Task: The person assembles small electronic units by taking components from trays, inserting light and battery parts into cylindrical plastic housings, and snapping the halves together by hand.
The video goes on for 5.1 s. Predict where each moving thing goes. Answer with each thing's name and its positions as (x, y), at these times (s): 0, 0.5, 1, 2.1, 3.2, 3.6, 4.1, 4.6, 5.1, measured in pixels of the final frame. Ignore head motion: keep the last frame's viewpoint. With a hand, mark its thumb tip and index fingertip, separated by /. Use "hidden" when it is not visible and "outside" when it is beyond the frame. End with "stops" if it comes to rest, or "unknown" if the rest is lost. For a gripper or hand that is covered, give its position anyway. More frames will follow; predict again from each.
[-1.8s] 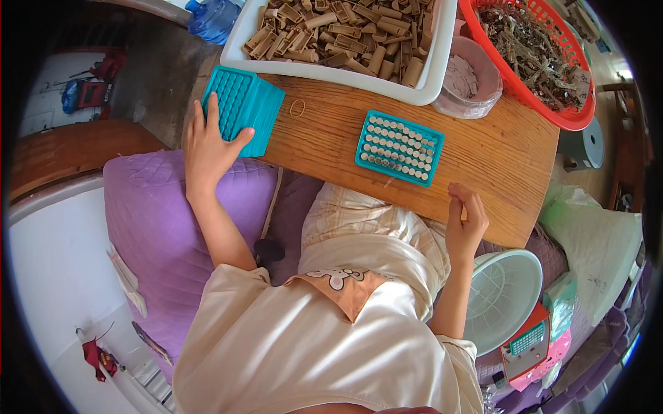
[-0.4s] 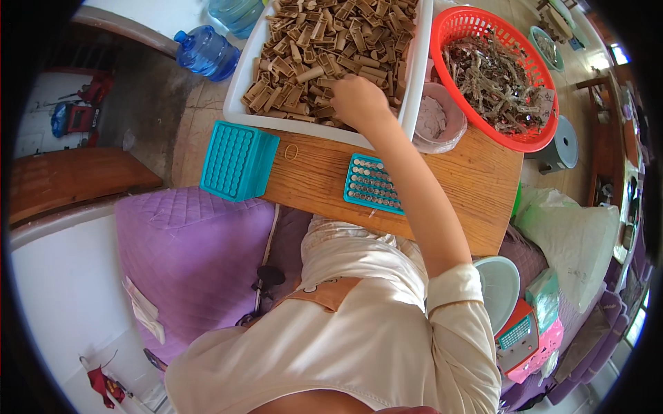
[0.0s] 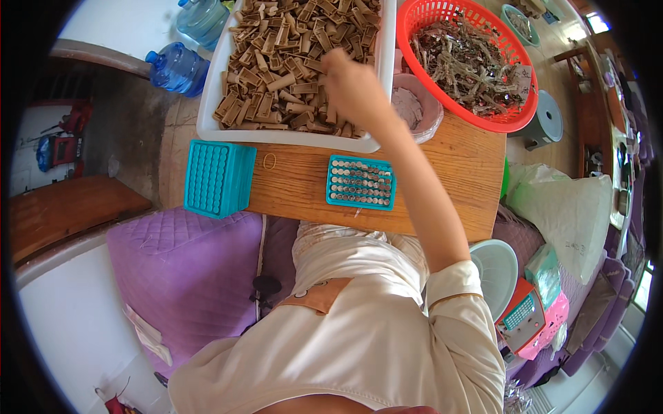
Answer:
brown plastic housing half: (331, 70) hidden hidden (369, 196) (393, 210) (394, 211) (392, 213) (391, 215) (382, 211)
LED string light module: hidden hidden (444, 20) (357, 198) (388, 210) (387, 207) (389, 217) (384, 217) (381, 216)
left hand: (295, 246)/(298, 242) (297, 241)/(299, 236) (291, 239)/(293, 234) (345, 221)/(343, 188) (387, 219)/(386, 206) (386, 212)/(382, 203) (387, 217)/(384, 210) (384, 219)/(382, 197) (382, 221)/(384, 202)
right hand: (333, 75)/(331, 63) (465, 40)/(464, 35) (455, 21)/(450, 11) (381, 190)/(375, 186) (397, 215)/(397, 194) (399, 219)/(402, 195) unknown

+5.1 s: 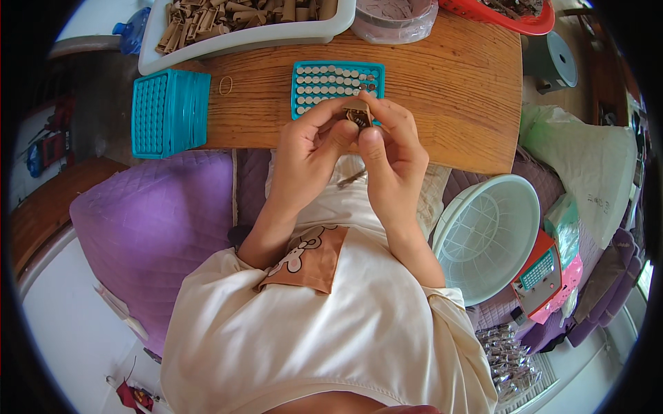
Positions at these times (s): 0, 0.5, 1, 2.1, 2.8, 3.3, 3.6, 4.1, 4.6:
teal tray of button batteries: (336, 87) (336, 87) (336, 87) (336, 87) (366, 111) (375, 112) stops
brown plastic housing half: (357, 112) (336, 107) (329, 113) (289, 117) (315, 125) (322, 132) (346, 140) (347, 141) (363, 150)
LED string light module: (357, 119) (344, 113) (331, 113) (289, 115) (315, 122) (322, 128) hidden hidden hidden
silver button battery: hidden hidden hidden hidden hidden (414, 106) (360, 130) (347, 132) hidden
silver button battery: hidden hidden hidden hidden hidden hidden hidden (410, 114) (372, 144)
left hand: (358, 124)/(362, 100) (343, 118)/(345, 97) (310, 109)/(330, 88) (288, 112)/(286, 92) (320, 120)/(324, 109) (323, 126)/(326, 106) (345, 141)/(350, 116) (350, 138)/(358, 123) (365, 155)/(370, 131)
right hand: (366, 130)/(363, 101) (358, 134)/(368, 102) (352, 139)/(356, 108) (385, 104)/(393, 84) (415, 114)/(419, 95) (421, 108)/(420, 100) (371, 137)/(373, 127) (419, 119)/(420, 100) (377, 147)/(387, 140)

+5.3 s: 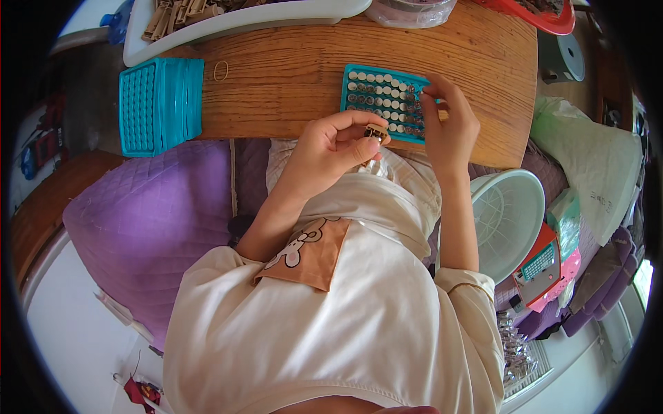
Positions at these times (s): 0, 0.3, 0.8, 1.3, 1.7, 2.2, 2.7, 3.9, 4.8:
brown plastic housing half: (376, 137) (381, 138) (388, 143) (377, 166) (318, 130) (305, 108) (348, 105) (363, 130) (311, 87)
LED string light module: hidden hidden hidden hidden (317, 122) (303, 101) (332, 76) (372, 75) (340, 129)
brown plastic housing half: hidden hidden hidden hidden hidden hidden (391, 98) (376, 128) (319, 82)
silver button battery: (423, 92) (393, 134) (397, 143) hidden hidden hidden hidden hidden hidden
left hand: (377, 145)/(383, 125) (384, 150)/(384, 121) (388, 154)/(393, 123) (375, 176)/(386, 150) (319, 123)/(327, 102) (289, 99)/(303, 74) (340, 116)/(345, 72) (392, 145)/(386, 108) (292, 81)/(319, 57)
right hand: (426, 97)/(430, 84) (394, 138)/(411, 130) (396, 146)/(409, 148) (386, 174)/(375, 124) outside outside (399, 115)/(401, 94) (352, 144)/(357, 118) outside

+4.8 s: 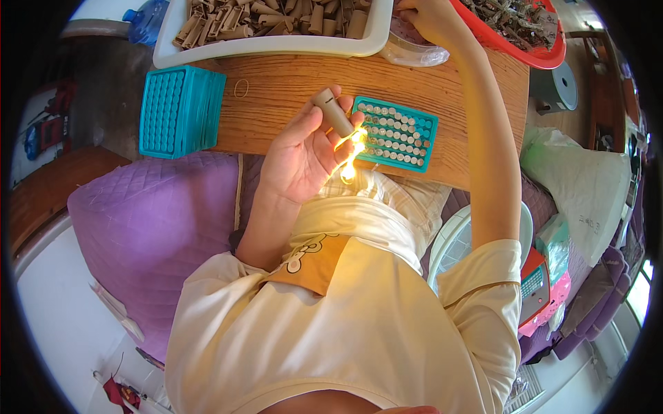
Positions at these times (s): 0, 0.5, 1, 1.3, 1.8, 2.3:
brown plastic housing half: (330, 114) (340, 116) (366, 141) (365, 149) (369, 154) (374, 153)
LED string light module: (352, 153) (348, 175) (359, 196) (352, 200) (353, 207) (350, 206)
brown plastic housing half: (338, 110) (349, 115) (373, 142) (373, 151) (376, 156) (381, 154)
small plastic pull tab: hidden (412, 66) (388, 133) (382, 142) (387, 145) (391, 138)
left hand: (316, 106)/(340, 88) (317, 100)/(355, 104) (341, 123)/(378, 127) (352, 130)/(378, 132) (358, 136)/(385, 133) (364, 132)/(390, 135)
right hand: (415, 13)/(412, 19) (423, 67)/(416, 57) (401, 133)/(404, 118) (394, 142)/(399, 134) (400, 144)/(405, 141) (398, 139)/(400, 132)

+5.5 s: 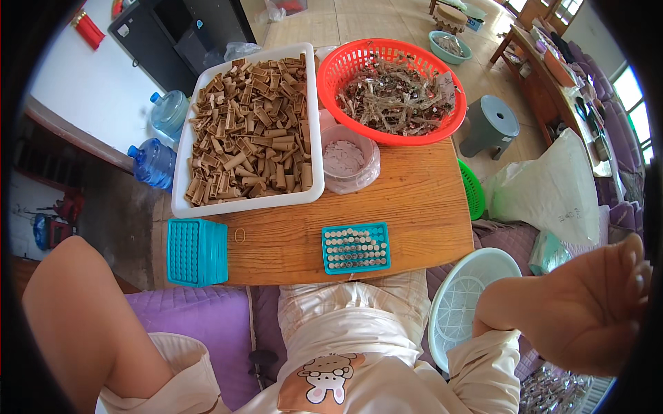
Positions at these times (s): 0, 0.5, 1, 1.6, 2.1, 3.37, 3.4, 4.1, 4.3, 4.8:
LED string light module: hidden hidden hidden (459, 88) (453, 92) (360, 222) (356, 223) (342, 203) (336, 210) (346, 240)
brown plastic housing half: hidden hidden hidden hidden hidden hidden hidden (279, 198) (318, 203) (337, 238)

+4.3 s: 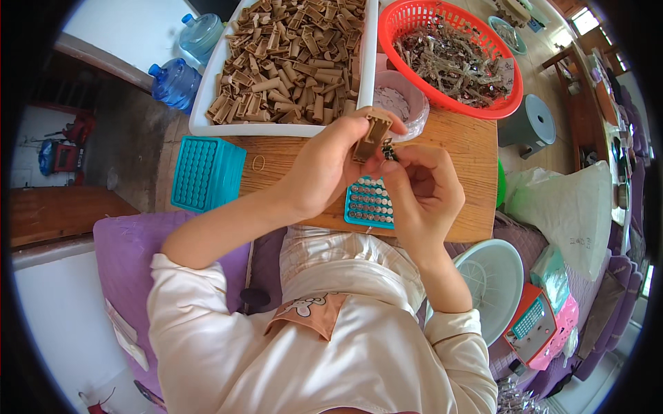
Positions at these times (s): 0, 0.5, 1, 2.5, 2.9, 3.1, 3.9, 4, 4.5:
LED string light module: (388, 151) (389, 187) (385, 203) (371, 181) (377, 191) (380, 194) (383, 202) (380, 206) (356, 203)
brown plastic housing half: (371, 138) (378, 182) (376, 193) (371, 183) (377, 192) (381, 196) (382, 203) (378, 209) (355, 208)
left hand: (368, 119)/(399, 130) (378, 202)/(385, 167) (380, 217)/(383, 182) (360, 177)/(368, 159) (372, 191)/(377, 172) (375, 196)/(381, 176) (385, 206)/(388, 187) (381, 208)/(384, 189) (355, 204)/(359, 188)
right hand: (386, 165)/(395, 152) (390, 196)/(399, 194) (382, 211)/(393, 207) (385, 210)/(397, 181) (394, 211)/(406, 174) (395, 216)/(402, 184) (387, 210)/(388, 196) (385, 212)/(384, 198) (416, 206)/(419, 193)

